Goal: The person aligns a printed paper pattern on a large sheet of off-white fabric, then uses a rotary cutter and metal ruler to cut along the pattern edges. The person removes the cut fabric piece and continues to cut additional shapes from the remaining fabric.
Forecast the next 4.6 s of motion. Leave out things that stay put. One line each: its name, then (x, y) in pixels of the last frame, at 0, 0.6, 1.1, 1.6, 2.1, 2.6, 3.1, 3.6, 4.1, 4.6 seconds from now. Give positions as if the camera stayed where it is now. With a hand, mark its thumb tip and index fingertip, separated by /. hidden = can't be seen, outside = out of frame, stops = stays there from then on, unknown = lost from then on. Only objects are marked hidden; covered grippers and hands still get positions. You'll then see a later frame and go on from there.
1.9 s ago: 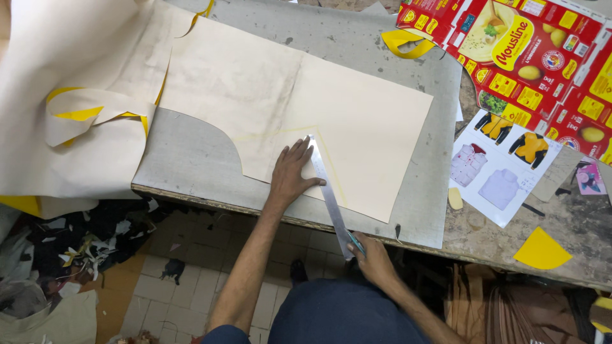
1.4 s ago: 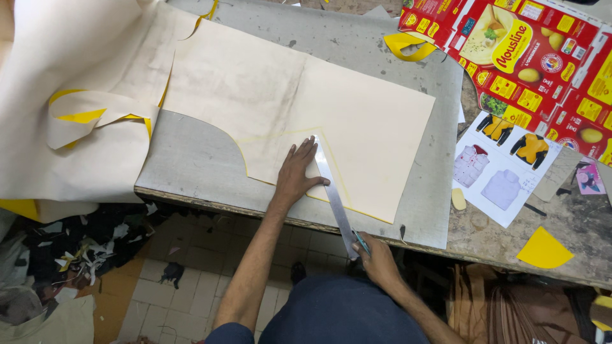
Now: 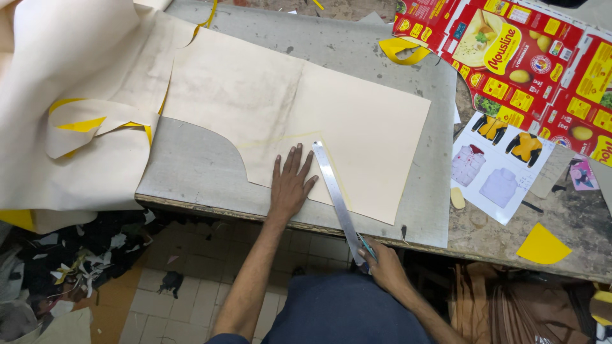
teal utility cutter: (367, 247) (369, 248) (367, 245) (366, 243) (367, 243) (368, 242) (361, 208) (327, 152) (322, 150) (345, 212)
left hand: (317, 178)/(311, 152) (315, 171)/(307, 145) (317, 170)/(317, 152) (318, 170)/(317, 153) (328, 180)/(316, 152) (330, 181)/(317, 152) (328, 182)/(317, 153) (327, 195)/(313, 151) (329, 203)/(311, 149) (327, 200)/(306, 144)
right hand: (361, 251)/(362, 240) (362, 251)/(361, 240) (358, 247)/(358, 241) (358, 247)/(357, 242) (360, 245)/(359, 238) (362, 246)/(361, 237) (362, 215)/(362, 204) (325, 157)/(323, 144) (319, 153)/(321, 144) (341, 212)/(341, 200)

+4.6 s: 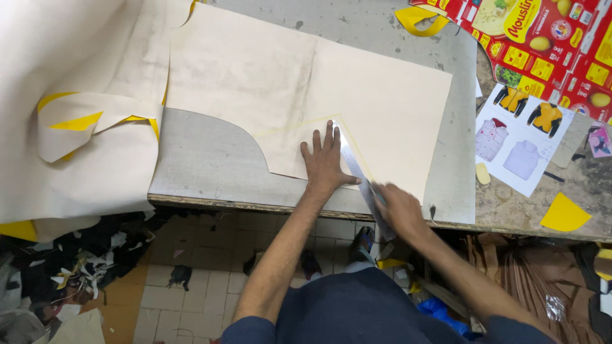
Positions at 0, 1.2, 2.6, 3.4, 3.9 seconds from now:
long metal ruler: (362, 183) (393, 206) (274, 157) (274, 151) (274, 151)
teal utility cutter: (379, 196) (383, 268) (224, 189) (227, 180) (266, 169)
left hand: (357, 184)/(334, 127) (298, 128)/(314, 123) (283, 150)/(322, 135) stops
right hand: (375, 196)/(373, 184) (364, 259)/(363, 261) (222, 172)/(223, 178) (225, 168)/(256, 176) (250, 155)/(290, 164)

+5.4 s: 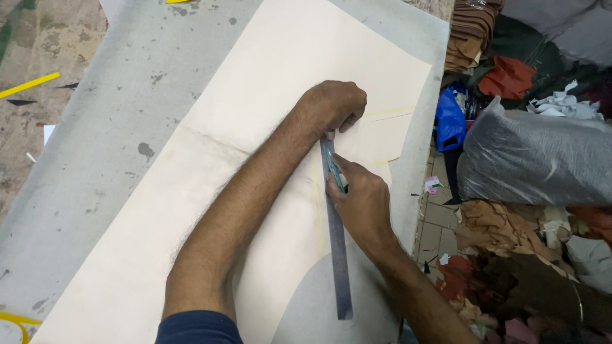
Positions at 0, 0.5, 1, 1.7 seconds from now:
teal utility cutter: (338, 174) (331, 155) (330, 154) (333, 159)
left hand: (331, 121)/(332, 127) (329, 135)/(335, 127) (333, 136)/(334, 129) (340, 127)/(336, 123)
right hand: (329, 176)/(336, 154) (327, 164)/(332, 143) (326, 161)/(330, 138) (329, 167)/(333, 143)

